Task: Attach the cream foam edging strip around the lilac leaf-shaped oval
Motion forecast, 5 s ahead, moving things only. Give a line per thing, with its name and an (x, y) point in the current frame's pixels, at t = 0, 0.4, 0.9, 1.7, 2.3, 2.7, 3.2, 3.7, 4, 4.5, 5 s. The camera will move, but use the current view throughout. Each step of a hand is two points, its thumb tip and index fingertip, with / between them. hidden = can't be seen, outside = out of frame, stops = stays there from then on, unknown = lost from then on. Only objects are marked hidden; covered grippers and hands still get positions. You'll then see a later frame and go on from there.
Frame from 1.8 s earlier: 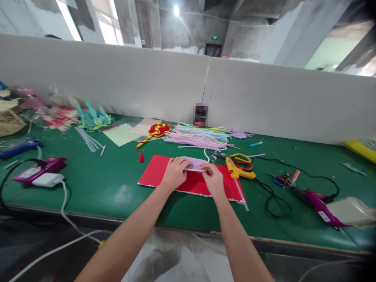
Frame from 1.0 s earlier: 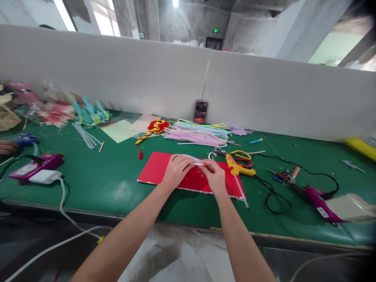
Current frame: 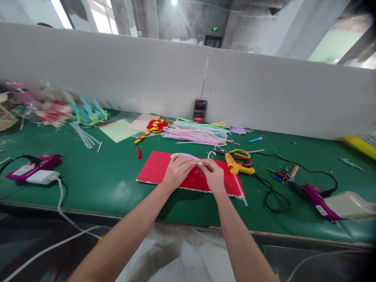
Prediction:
left hand: (194, 165)/(198, 164) (196, 166)/(202, 162) (193, 165)/(197, 165) (194, 164)/(195, 161) (192, 162)/(194, 162) (193, 163)/(195, 163) (193, 163)/(195, 163) (193, 162)/(196, 163) (194, 163)/(196, 162) (194, 163)/(196, 165) (190, 162)/(194, 154)

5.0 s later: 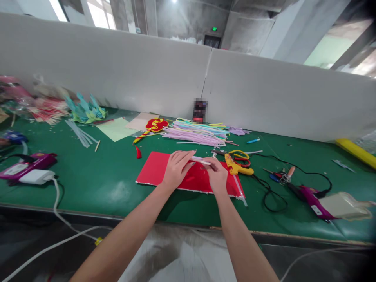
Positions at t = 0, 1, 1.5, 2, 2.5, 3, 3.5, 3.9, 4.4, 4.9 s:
lilac leaf-shaped oval with cream edging strip: (192, 159) (186, 147) (185, 160) (186, 160) (185, 159) (186, 160) (186, 161) (186, 156) (185, 140) (185, 162)
left hand: (192, 162)/(196, 154) (181, 150)/(181, 147) (181, 163)/(180, 160) (183, 164)/(183, 159) (183, 164)/(184, 159) (183, 162)/(185, 158) (183, 165)/(183, 160) (182, 160)/(180, 154) (177, 136)/(177, 133) (184, 169)/(189, 159)
right hand: (205, 165)/(204, 162) (210, 148)/(210, 143) (204, 165)/(203, 160) (203, 166)/(204, 159) (203, 164)/(202, 158) (204, 163)/(202, 160) (205, 163)/(203, 161) (204, 163)/(207, 151) (249, 166)/(245, 162) (249, 174)/(244, 165)

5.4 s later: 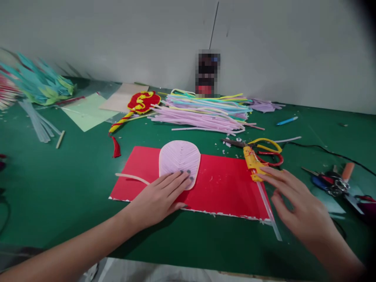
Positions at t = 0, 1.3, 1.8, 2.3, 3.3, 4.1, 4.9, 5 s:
yellow hot glue gun: (255, 166) (255, 166) (259, 168) (269, 168) (273, 165) (264, 166) (260, 164) (260, 164)
left hand: (185, 202)/(191, 181) (184, 196)/(192, 182) (183, 194)/(192, 182) (180, 195)/(191, 180) (182, 195)/(192, 183) (181, 194)/(191, 182) stops
right hand: (276, 190)/(259, 175) (276, 184)/(272, 169) (272, 182)/(268, 167) (280, 179)/(276, 168) (283, 178)/(282, 166) (276, 178)/(275, 167) (194, 206)/(189, 193) (195, 206)/(189, 196)

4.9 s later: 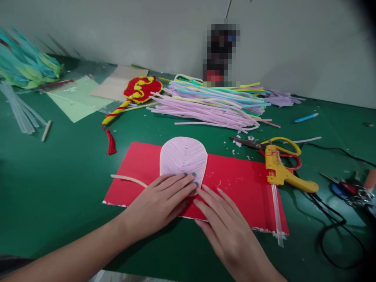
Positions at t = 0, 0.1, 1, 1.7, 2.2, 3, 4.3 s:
left hand: (184, 200)/(196, 186) (183, 199)/(195, 185) (180, 197)/(193, 185) (180, 198)/(195, 185) (182, 199)/(196, 185) (181, 197)/(195, 186) (178, 195)/(194, 186)

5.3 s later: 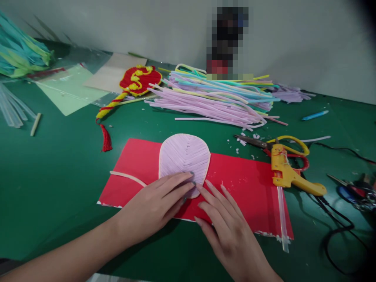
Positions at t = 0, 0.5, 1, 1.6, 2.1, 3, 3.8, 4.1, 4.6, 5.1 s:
left hand: (180, 197)/(195, 188) (180, 197)/(195, 190) (181, 197)/(194, 183) (176, 193)/(188, 191) (170, 180)/(178, 178) (170, 183)/(179, 179) (171, 184)/(179, 179) (171, 183)/(179, 179) (179, 199)/(193, 197) (172, 187)/(185, 184)
right hand: (202, 216)/(195, 202) (204, 215)/(195, 205) (204, 215)/(196, 205) (204, 215)/(195, 205) (195, 220)/(191, 206) (186, 221)/(189, 206) (206, 205)/(194, 190) (210, 205)/(194, 190) (202, 206)/(194, 190) (203, 207)/(194, 191)

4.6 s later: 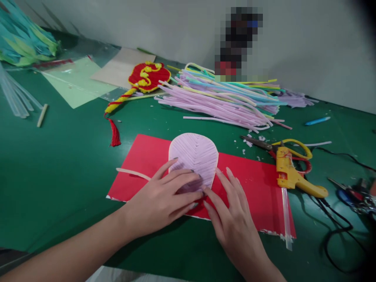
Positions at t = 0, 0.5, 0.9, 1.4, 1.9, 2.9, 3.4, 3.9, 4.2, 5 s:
yellow hot glue gun: (291, 175) (291, 175) (291, 175) (291, 175) (291, 175) (291, 175) (291, 175) (296, 184) (301, 192) (278, 183)
left hand: (189, 195)/(203, 194) (183, 184)/(194, 181) (185, 187)/(195, 186) (187, 192)/(200, 188) (183, 184)/(195, 181) (204, 186)/(209, 185) (205, 185)/(212, 186) (205, 188)/(212, 186) (204, 187)/(213, 187) (205, 193)/(209, 182)
right hand: (210, 203)/(203, 188) (211, 205)/(202, 188) (214, 205)/(209, 188) (215, 203)/(209, 192) (215, 203)/(210, 192) (314, 192)/(312, 174) (294, 186)/(303, 171) unknown

